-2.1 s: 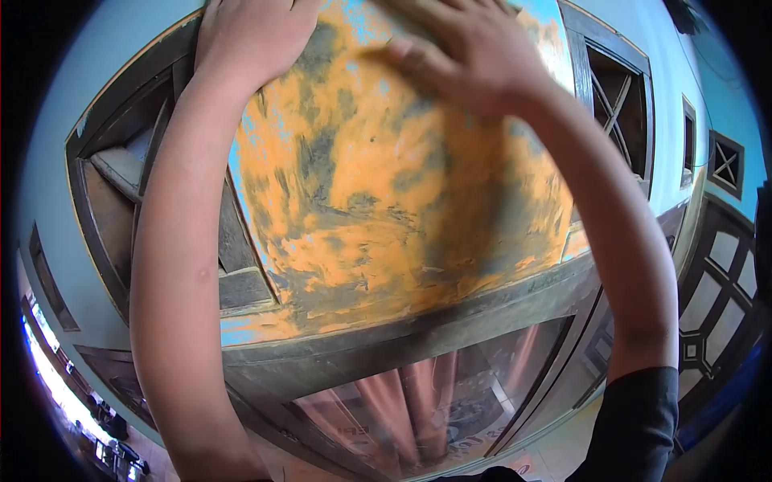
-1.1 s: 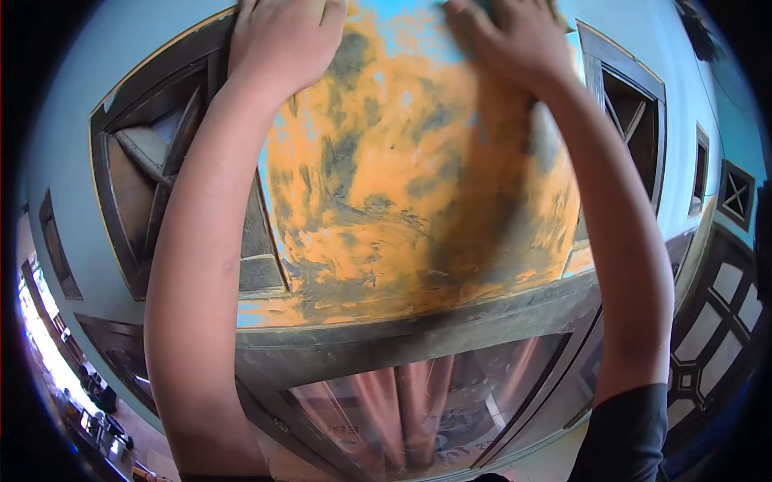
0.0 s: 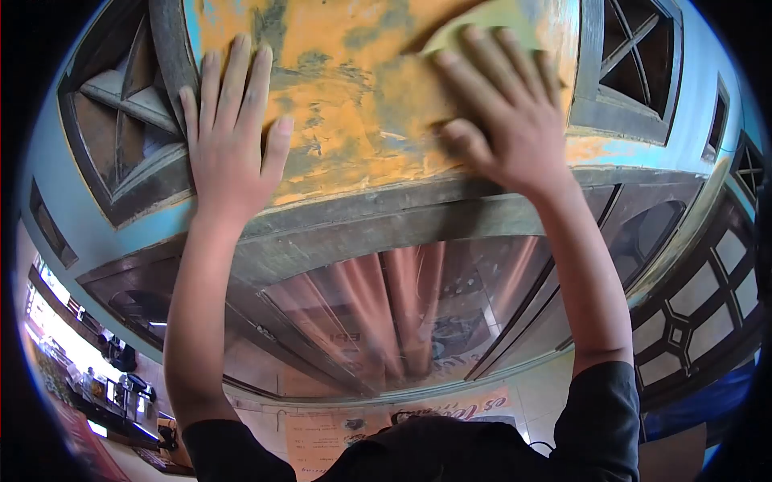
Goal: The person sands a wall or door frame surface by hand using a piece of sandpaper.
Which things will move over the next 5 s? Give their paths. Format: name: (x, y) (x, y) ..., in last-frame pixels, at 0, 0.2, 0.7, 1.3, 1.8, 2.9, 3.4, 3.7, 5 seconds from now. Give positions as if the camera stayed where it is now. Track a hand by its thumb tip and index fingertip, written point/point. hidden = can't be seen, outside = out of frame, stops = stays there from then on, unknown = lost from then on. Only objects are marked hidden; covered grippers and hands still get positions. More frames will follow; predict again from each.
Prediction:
yellow-green sandpaper sheet: (485, 42) (511, 54) (525, 131) (621, 153) (621, 165) (559, 121) outside (520, 2) hidden
left hand: (285, 115)/(267, 49) (294, 128)/(267, 65) (338, 201)/(302, 143) (501, 197)/(532, 145) (547, 196)/(583, 160) (471, 48)/outside outside outside unknown
right hand: (446, 119)/(442, 51) (445, 113)/(464, 45) (470, 182)/(488, 123) (579, 170)/(605, 138) (581, 197)/(606, 157) (532, 196)/(534, 127) (481, 28)/outside (481, 84)/outside unknown

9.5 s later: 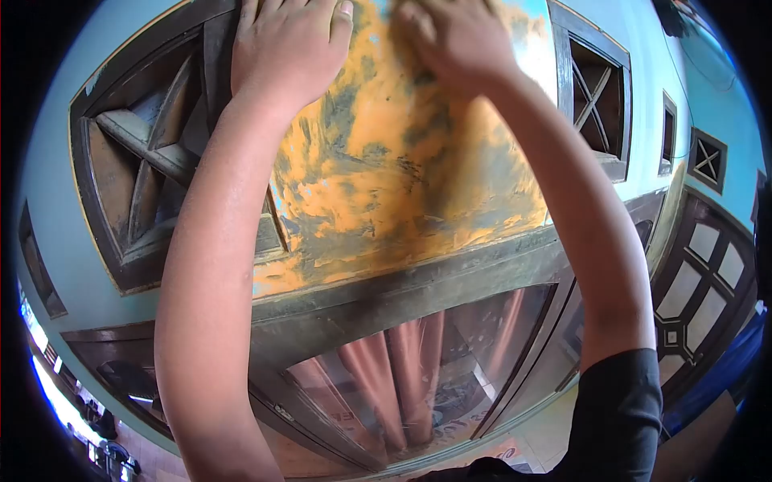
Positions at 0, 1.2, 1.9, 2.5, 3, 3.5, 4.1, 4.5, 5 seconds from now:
yellow-green sandpaper sheet: (446, 12) (496, 86) (476, 203) (514, 245) (517, 241) (515, 239) (469, 261) (490, 227) (490, 238)
right hand: (398, 8)/outside (464, 111)/(450, 65) (448, 237)/(439, 195) (480, 277)/(487, 235) (487, 275)/(501, 227) (490, 259)/(503, 220) (442, 289)/(452, 246) (455, 260)/(467, 214) (467, 258)/(480, 217)

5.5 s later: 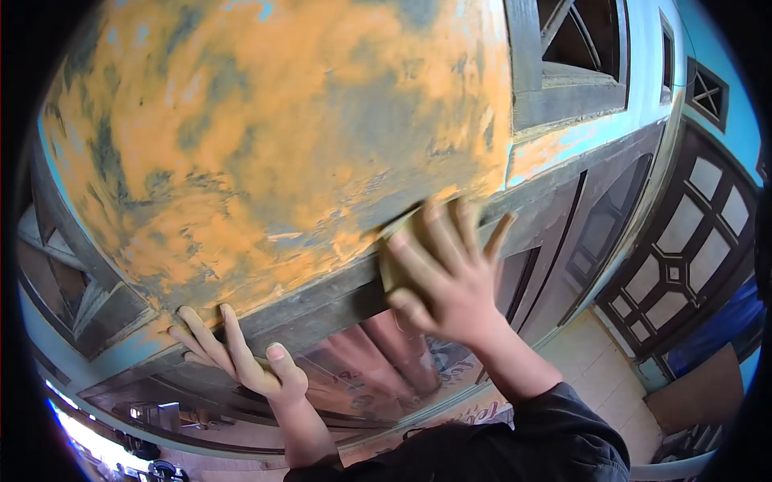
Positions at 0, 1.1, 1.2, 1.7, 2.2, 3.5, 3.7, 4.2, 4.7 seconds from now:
yellow-green sandpaper sheet: (425, 243) (523, 194) (541, 188) (525, 184) (446, 110) (332, 231) (353, 234) (377, 215) (299, 217)
left hand: (268, 345)/(217, 302) (456, 256)/(441, 187) (461, 253)/(451, 186) (466, 249)/(461, 183) (249, 207)/(199, 118) (238, 247)/(227, 244) (294, 245)/(309, 207) (426, 267)/(409, 150) (317, 274)/(361, 202)
right hand: (388, 292)/(386, 231) (491, 233)/(499, 178) (515, 209)/(525, 160) (502, 224)/(506, 165) (420, 195)/(392, 113) (321, 128)/(247, 66) (331, 130)/(253, 76) (365, 101)/(289, 41) (364, 130)/(315, 76)

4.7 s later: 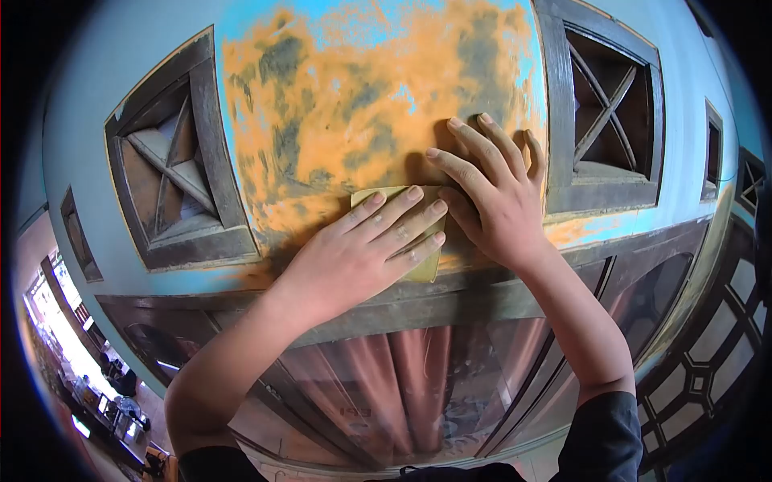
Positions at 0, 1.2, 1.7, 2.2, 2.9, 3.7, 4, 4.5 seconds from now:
yellow-green sandpaper sheet: (398, 231) (340, 24) (353, 23) (351, 36) (323, 79) (313, 122) (263, 165) (296, 203)
left hand: (395, 271)/(437, 234) (355, 7)/outside (367, 5)/outside (377, 53)/(382, 1) (350, 105)/(365, 48) (344, 171)/(349, 110) (282, 197)/(284, 141) (329, 248)/(323, 194)
right hand: (450, 193)/(432, 156) (484, 26)/outside (486, 34)/outside outside outside (460, 13)/outside (462, 17)/outside (450, 37)/(455, 2)

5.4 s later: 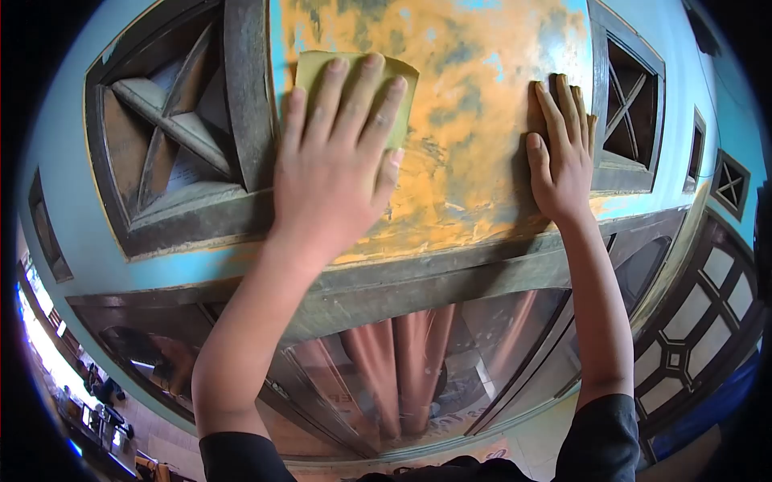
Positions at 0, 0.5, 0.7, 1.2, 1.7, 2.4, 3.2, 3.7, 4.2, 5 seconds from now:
yellow-green sandpaper sheet: (356, 106) (434, 143) (418, 33) outside outside outside (255, 256) (256, 285) (236, 269) (224, 271)
left hand: (391, 151)/(398, 82) (437, 205)/(475, 151) (440, 88)/(465, 36) (476, 20)/outside outside (477, 16)/outside (309, 287)/(273, 233) (319, 308)/(258, 262) (307, 297)/(238, 245) (280, 300)/(231, 254)
right hand: (532, 133)/(537, 84) (540, 109)/(545, 60) (546, 80)/(551, 35) (550, 50)/(556, 9) outside (564, 14)/outside (496, 223)/(533, 170) unknown

